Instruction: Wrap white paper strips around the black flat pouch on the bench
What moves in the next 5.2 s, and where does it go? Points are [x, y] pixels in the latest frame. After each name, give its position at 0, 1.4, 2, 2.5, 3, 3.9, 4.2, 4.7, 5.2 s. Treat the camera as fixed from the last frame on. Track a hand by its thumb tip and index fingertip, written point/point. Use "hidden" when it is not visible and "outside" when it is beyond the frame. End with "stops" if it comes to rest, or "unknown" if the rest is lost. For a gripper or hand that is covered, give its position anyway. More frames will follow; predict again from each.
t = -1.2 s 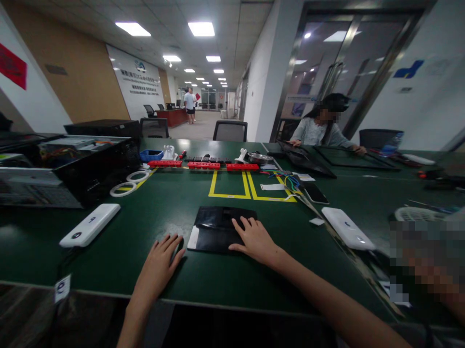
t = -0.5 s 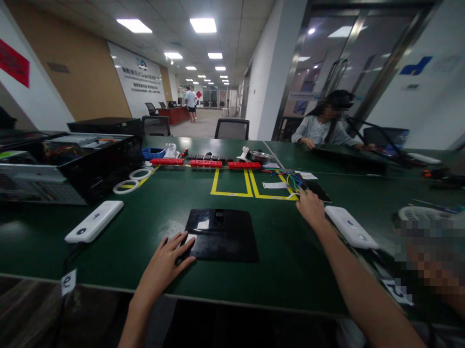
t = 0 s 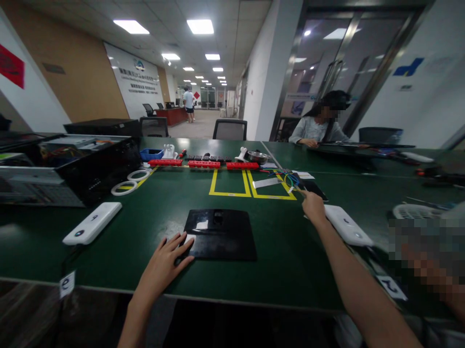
black flat pouch: [220, 235] [220, 235] [220, 235] [220, 235] [220, 235] [217, 231] [230, 222] [274, 203] [280, 203]
white paper strips joined by tape: [275, 182] [201, 239] [200, 237] [200, 236] [200, 236] [198, 237] [217, 226] [263, 204] [267, 202]
left hand: [191, 256]/[195, 238] [219, 274]/[216, 244] [216, 270]/[213, 242] [217, 272]/[214, 242] [214, 267]/[213, 242] [177, 241]/[179, 229] [177, 244]/[179, 234] stops
right hand: [305, 197]/[299, 190] [227, 243]/[210, 237] [229, 245]/[215, 241] [234, 248]/[218, 242] [239, 272]/[220, 239] [228, 261]/[218, 226] [248, 245]/[234, 214] [281, 214]/[276, 199] [287, 210]/[282, 197]

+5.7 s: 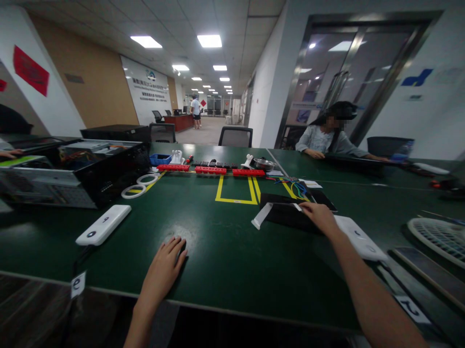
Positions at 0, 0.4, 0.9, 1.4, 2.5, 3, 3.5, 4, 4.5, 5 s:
black flat pouch: [289, 213] [289, 213] [289, 212] [252, 218] [232, 230] stops
white paper strips joined by tape: [277, 203] [305, 192] [305, 190] [305, 190] [306, 193] [267, 179] [218, 233] stops
right hand: [304, 207]/[299, 205] [330, 206]/[327, 208] [288, 217]/[294, 206] [253, 228]/[257, 212] [320, 215]/[316, 215] [293, 204]/[280, 193] [261, 239]/[237, 235] [258, 246]/[228, 241] [252, 248]/[226, 238] [244, 247]/[226, 235]

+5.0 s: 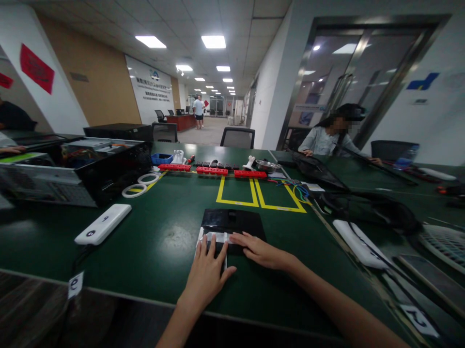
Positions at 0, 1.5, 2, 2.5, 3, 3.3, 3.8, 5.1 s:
black flat pouch: [233, 230] [233, 230] [233, 232] [258, 219] [276, 214] [277, 214] [277, 214] [273, 215]
white paper strips joined by tape: [217, 237] [214, 238] [214, 237] [244, 223] [262, 216] [263, 217] [264, 216] [286, 198]
left hand: [232, 267]/[228, 241] [186, 254]/[192, 242] stops
right hand: [245, 251]/[227, 239] [231, 255]/[221, 232] [231, 254]/[225, 231] [259, 236]/[254, 214] [278, 228]/[272, 209] [291, 227]/[279, 213] [292, 222]/[282, 220] [273, 223]/[274, 209]

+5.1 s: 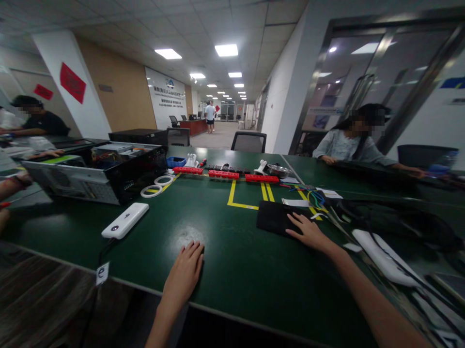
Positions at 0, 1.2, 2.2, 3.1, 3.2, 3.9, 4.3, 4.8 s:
black flat pouch: [286, 220] [245, 241] [247, 237] stops
white paper strips joined by tape: [300, 204] [300, 204] hidden [234, 239] stops
left hand: [201, 256]/[206, 245] [210, 262]/[220, 247] [223, 253]/[224, 253] [251, 269]/[244, 241] [250, 268]/[242, 241] [247, 270]/[242, 242] [243, 268]/[243, 245] [240, 264]/[241, 239]
right hand: [287, 229]/[287, 215] [257, 235]/[252, 220] unknown

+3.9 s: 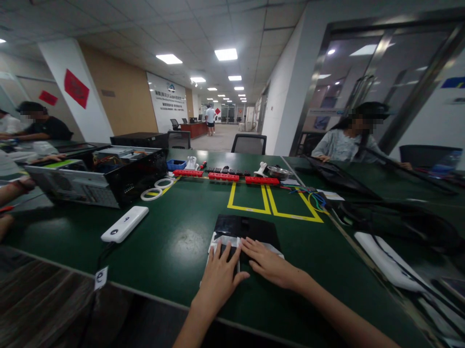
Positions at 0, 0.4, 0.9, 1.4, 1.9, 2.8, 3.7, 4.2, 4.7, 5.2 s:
black flat pouch: [246, 240] [246, 240] [246, 240] [246, 240] [266, 232] [300, 222] [300, 222] [300, 222] [298, 223] [250, 237]
white paper strips joined by tape: [229, 241] [230, 241] [231, 242] [228, 240] [251, 232] [287, 221] [311, 207] stops
left hand: [245, 274]/[241, 245] [242, 273]/[242, 249] [239, 268]/[239, 242] [200, 256]/[204, 244] stops
right hand: [250, 262]/[237, 245] [252, 267]/[241, 243] [267, 245]/[250, 238] [242, 264]/[232, 245] [269, 250]/[256, 232] [317, 236]/[301, 226] [363, 220]/[362, 218] [293, 225]/[292, 217] [298, 227]/[300, 216] [254, 247]/[255, 227]

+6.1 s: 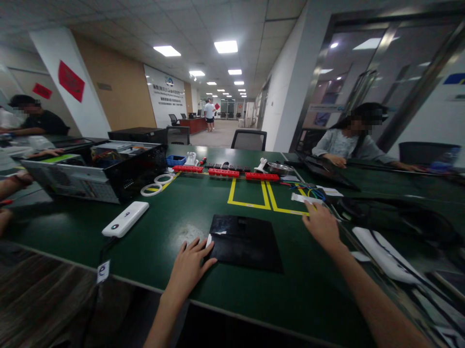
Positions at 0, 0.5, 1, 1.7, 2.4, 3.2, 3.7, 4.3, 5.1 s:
black flat pouch: [244, 242] [244, 242] [244, 242] [244, 242] [244, 242] [244, 242] [244, 242] [243, 236] [278, 220]
white paper strips joined by tape: [311, 201] [314, 202] [279, 200] [232, 239] [227, 236] [226, 236] [227, 238] [223, 238] [272, 226]
left hand: [214, 259]/[215, 243] [215, 252]/[215, 239] [211, 244]/[214, 232] [239, 267]/[240, 245] [239, 266]/[235, 241] [243, 274]/[236, 244] [242, 265]/[237, 242] [196, 248]/[200, 237] [196, 248]/[200, 240]
right hand: [305, 213]/[305, 202] [340, 225]/[333, 225] [308, 213]/[299, 212] [253, 245]/[238, 239] [247, 245]/[232, 242] [244, 260]/[235, 239] [247, 258]/[234, 239] [235, 265]/[226, 241] [286, 238]/[275, 223]

